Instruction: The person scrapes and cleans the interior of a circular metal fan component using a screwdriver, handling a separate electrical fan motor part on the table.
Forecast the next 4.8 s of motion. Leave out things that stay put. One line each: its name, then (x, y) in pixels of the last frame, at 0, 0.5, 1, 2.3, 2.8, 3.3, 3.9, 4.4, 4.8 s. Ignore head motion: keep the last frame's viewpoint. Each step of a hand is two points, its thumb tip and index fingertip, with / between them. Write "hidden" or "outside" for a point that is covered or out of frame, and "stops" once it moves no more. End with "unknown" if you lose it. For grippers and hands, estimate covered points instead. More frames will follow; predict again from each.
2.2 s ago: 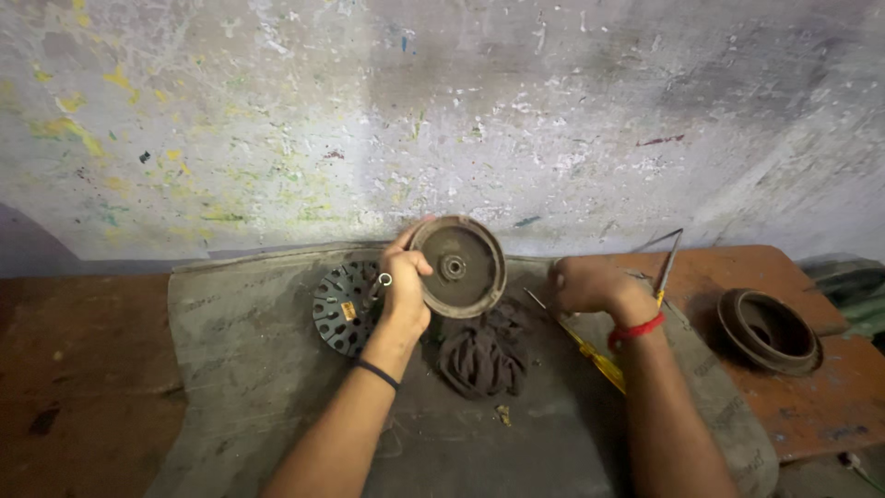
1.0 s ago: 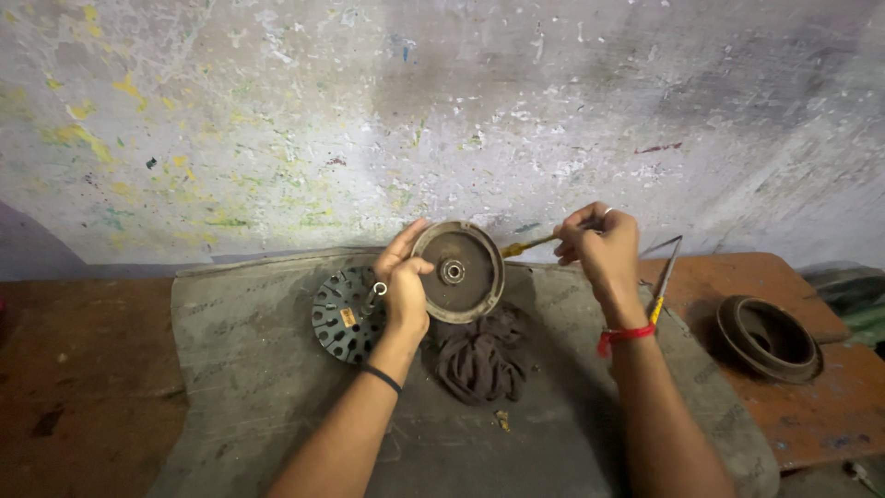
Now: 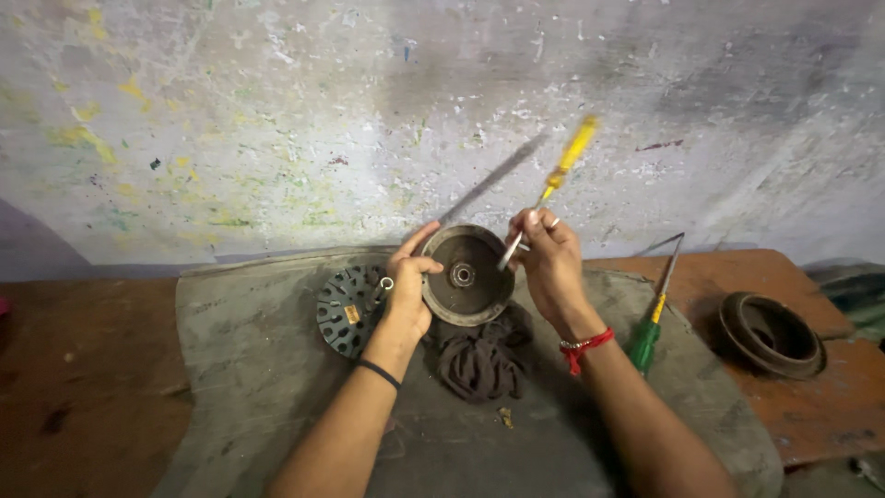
yellow-handled screwdriver: (553, 183) (578, 260) (537, 308) (533, 320) (533, 309) (519, 325) (513, 329) (515, 320) (505, 334)
left hand: (436, 268)/(441, 222) (441, 250)/(439, 215) (442, 252)/(461, 244) (439, 248)/(458, 230) (436, 246)/(457, 243) (430, 246)/(445, 242) stops
right hand: (531, 212)/(519, 224) (511, 245)/(503, 250) (484, 281)/(478, 271) (481, 281)/(474, 276) (484, 271)/(477, 267) (469, 280)/(471, 279) (465, 285)/(464, 280) (470, 282)/(470, 273) (458, 299)/(455, 287)

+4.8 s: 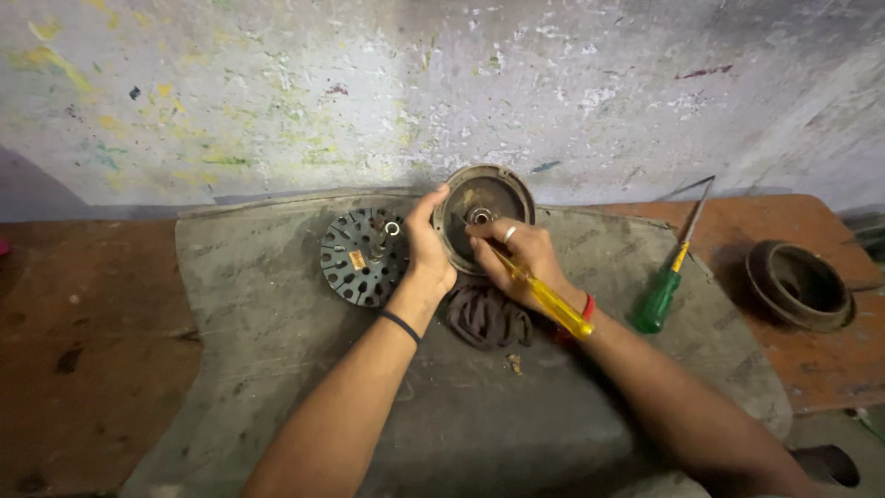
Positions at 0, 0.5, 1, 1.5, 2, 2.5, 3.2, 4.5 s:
right hand: (478, 244)/(475, 230) (482, 235)/(478, 223) (485, 226)/(483, 216) (487, 225)/(485, 212) (478, 231)/(481, 225) (476, 241)/(472, 226) (486, 223)/(485, 210) (480, 234)/(474, 217)

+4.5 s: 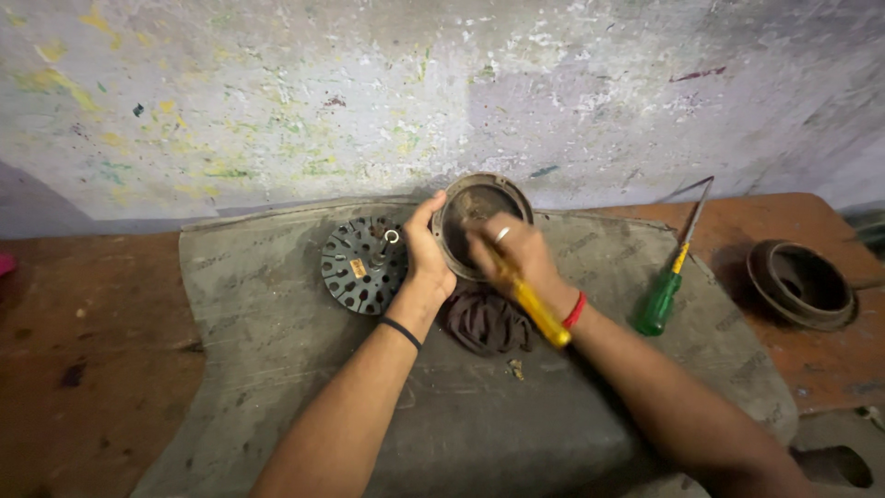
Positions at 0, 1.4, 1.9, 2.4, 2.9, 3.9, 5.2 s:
yellow-handled screwdriver: (519, 284) (529, 263) (529, 268) (521, 280) (518, 278) (517, 290) (523, 266)
right hand: (475, 240)/(469, 223) (484, 224)/(484, 211) (477, 230)/(476, 217) (469, 240)/(466, 228) (473, 232)/(473, 220) (466, 249)/(462, 234) (475, 234)/(474, 225)

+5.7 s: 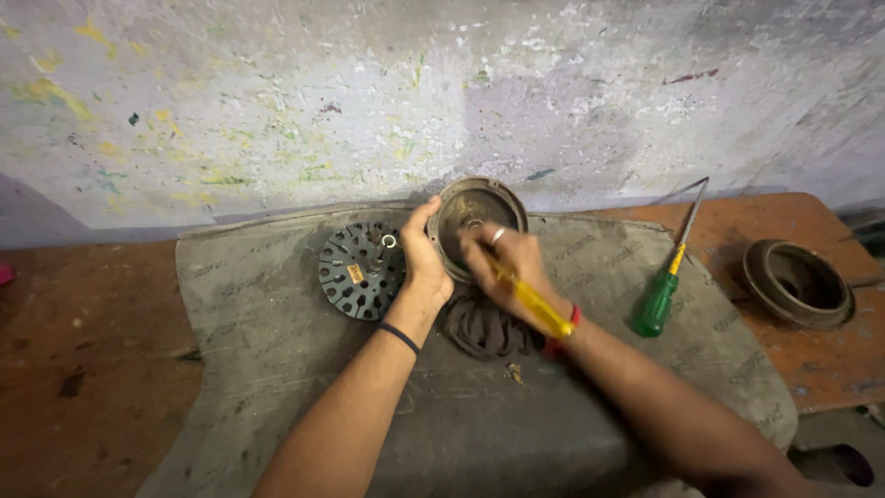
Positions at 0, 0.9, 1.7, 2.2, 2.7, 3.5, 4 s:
yellow-handled screwdriver: (514, 282) (517, 274) (506, 299) (518, 275) (518, 279) (512, 295) (511, 297)

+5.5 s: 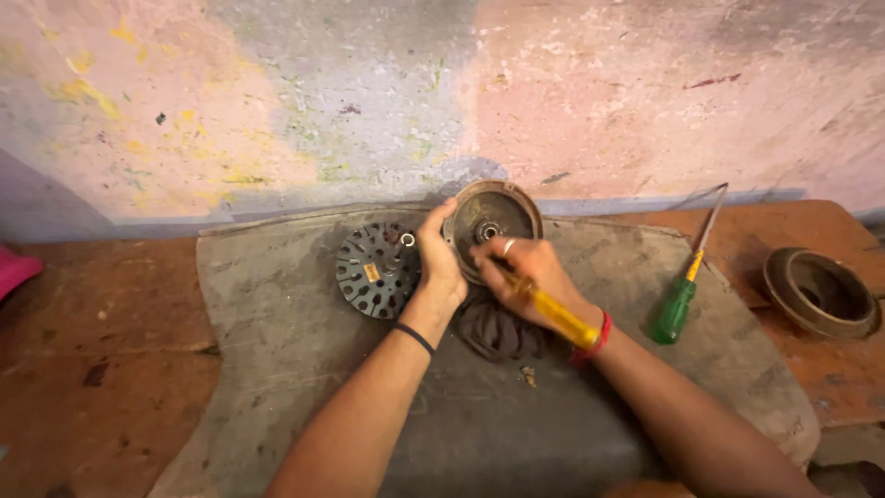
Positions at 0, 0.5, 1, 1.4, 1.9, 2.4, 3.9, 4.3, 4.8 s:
yellow-handled screwdriver: (532, 292) (528, 283) (529, 269) (538, 269) (560, 273) (541, 269) (530, 270) (544, 260) (523, 283)
left hand: (446, 204)/(463, 199) (445, 203)/(463, 197) (441, 203)/(458, 195) (442, 201)/(463, 197) (457, 194)/(493, 201) (452, 196)/(482, 180) (445, 200)/(472, 185) stops
right hand: (479, 260)/(476, 250) (490, 243)/(486, 233) (495, 227)/(494, 217) (500, 224)/(498, 217) (512, 225)/(507, 219) (498, 238)/(503, 228) (484, 230)/(495, 231) (495, 218)/(503, 220) (477, 241)/(485, 237)

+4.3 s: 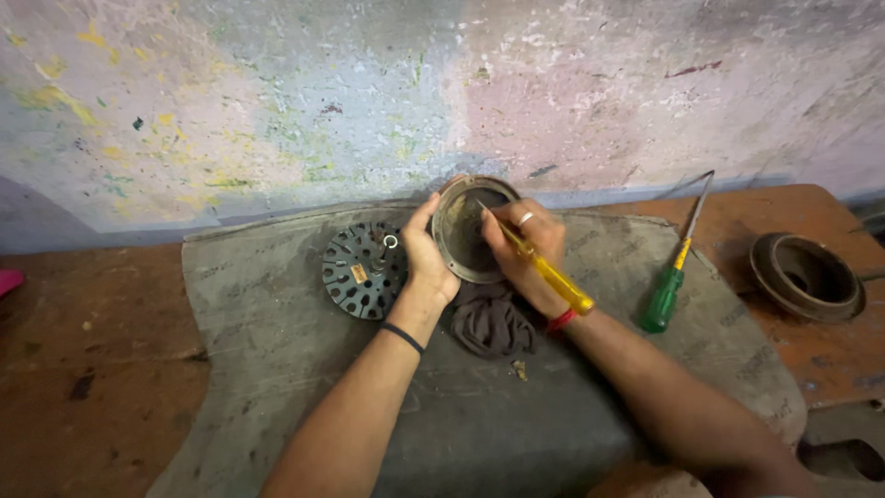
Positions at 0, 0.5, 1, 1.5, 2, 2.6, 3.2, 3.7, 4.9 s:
yellow-handled screwdriver: (534, 257) (513, 281) (525, 264) (521, 267) (509, 281) (510, 281) (518, 272) (524, 255) (522, 256)
right hand: (484, 216)/(492, 218) (466, 239)/(475, 235) (475, 223)/(484, 224) (472, 227)/(481, 226) (465, 237)/(473, 231) (465, 240)/(472, 235) (471, 236)/(481, 235) (476, 222)/(486, 223) (478, 227)/(491, 230)

